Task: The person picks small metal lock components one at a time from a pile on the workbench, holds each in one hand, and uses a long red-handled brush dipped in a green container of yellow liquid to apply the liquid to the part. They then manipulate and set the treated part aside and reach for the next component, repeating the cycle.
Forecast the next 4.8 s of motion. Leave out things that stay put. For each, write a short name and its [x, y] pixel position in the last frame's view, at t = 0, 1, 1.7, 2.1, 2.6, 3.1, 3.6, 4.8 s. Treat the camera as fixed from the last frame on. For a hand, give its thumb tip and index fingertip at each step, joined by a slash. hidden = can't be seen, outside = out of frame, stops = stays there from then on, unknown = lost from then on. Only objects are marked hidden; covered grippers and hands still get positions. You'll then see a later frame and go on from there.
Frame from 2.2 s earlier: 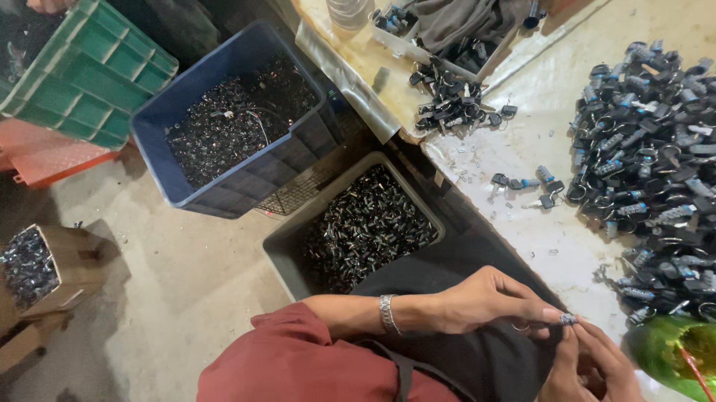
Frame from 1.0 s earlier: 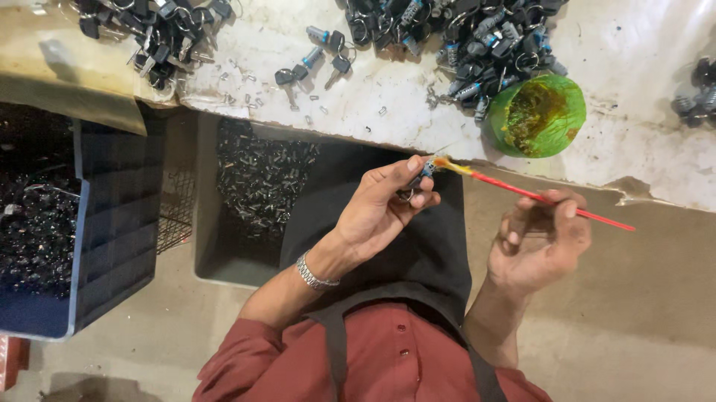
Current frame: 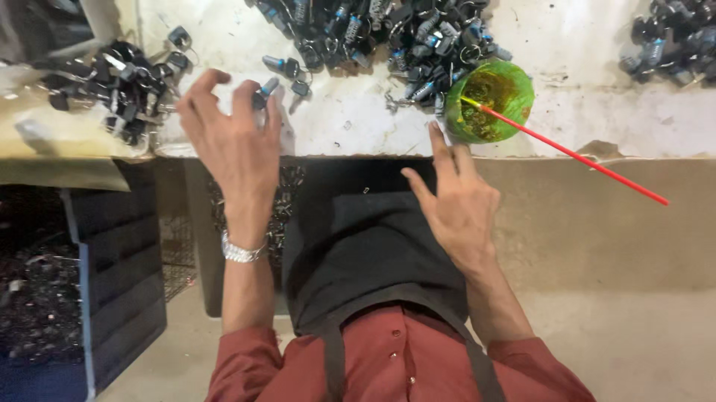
red-handled brush: [565, 151] [565, 151] [590, 168] [514, 181] [511, 187] [571, 155] [560, 157] [560, 157]
lock cylinder with keys: [264, 93] [407, 191] [390, 183] [402, 172] [396, 172] hidden hidden hidden
lock cylinder with keys: [286, 68] [286, 68] [286, 68] [286, 68] [286, 68] [286, 68] [287, 84] [362, 157]
left hand: [273, 101]/[255, 89] [400, 202]/[391, 192] [392, 192]/[385, 169] [399, 186]/[387, 166] [395, 184]/[385, 165] [289, 197]/[276, 174] [281, 93]/[271, 76] [360, 169]/[349, 145]
right hand: [407, 173]/[433, 127] [419, 187]/[426, 183] [626, 180]/[598, 169] [564, 191]/[541, 185] [561, 194]/[539, 191] [553, 152]/[541, 154] [385, 146]/[411, 101] [415, 138]/[420, 123]

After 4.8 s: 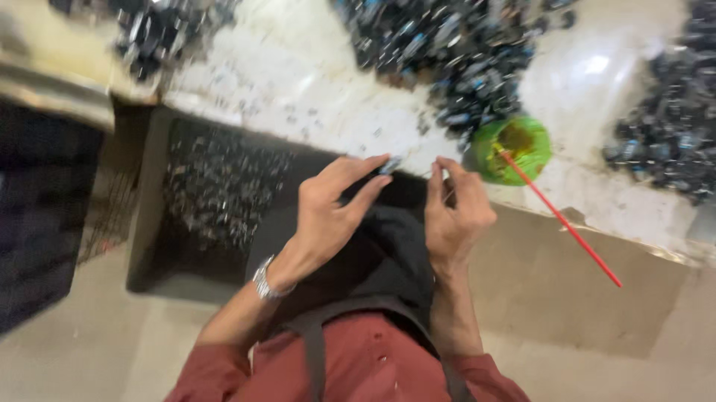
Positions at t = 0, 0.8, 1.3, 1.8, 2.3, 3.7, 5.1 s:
red-handled brush: [562, 219] [562, 219] [562, 219] [555, 217] [517, 225] [567, 220] [567, 220]
lock cylinder with keys: [386, 169] [416, 196] [417, 205] [407, 187] [430, 190] hidden hidden
left hand: [385, 179]/[383, 154] [405, 210]/[407, 192] [411, 216]/[412, 196] [402, 201]/[402, 178] [423, 201]/[425, 176] [378, 87]/[405, 71] [412, 226]/[424, 207]
right hand: [434, 165]/[444, 153] [420, 199]/[434, 195] [425, 208]/[440, 201] [554, 228]/[548, 212] [564, 245]/[538, 238] [414, 191]/[442, 166] [428, 220]/[440, 216]

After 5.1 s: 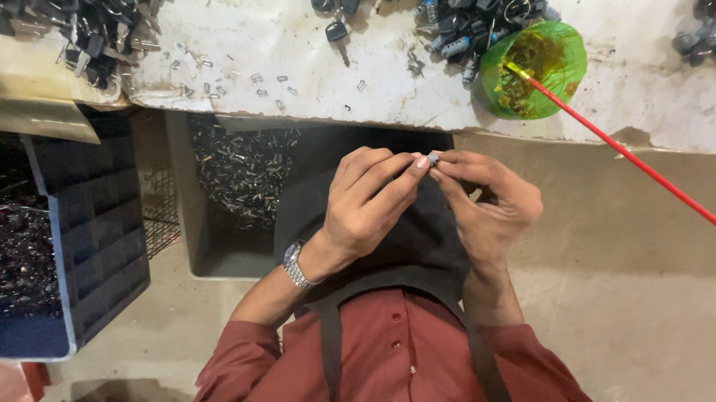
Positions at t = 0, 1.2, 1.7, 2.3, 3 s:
red-handled brush: [615, 145] [615, 145] [615, 145] [615, 145] [550, 168]
lock cylinder with keys: [430, 161] [394, 145] [417, 160] [435, 179] [423, 152]
left hand: [416, 181]/[421, 159] [393, 159]/[389, 128] [412, 175]/[404, 150] [426, 193]/[420, 174] [422, 165]/[415, 137]
right hand: [436, 170]/[447, 165] [413, 123]/[440, 75] [431, 161]/[441, 155] [441, 176]/[460, 170] [610, 175]/[572, 173]

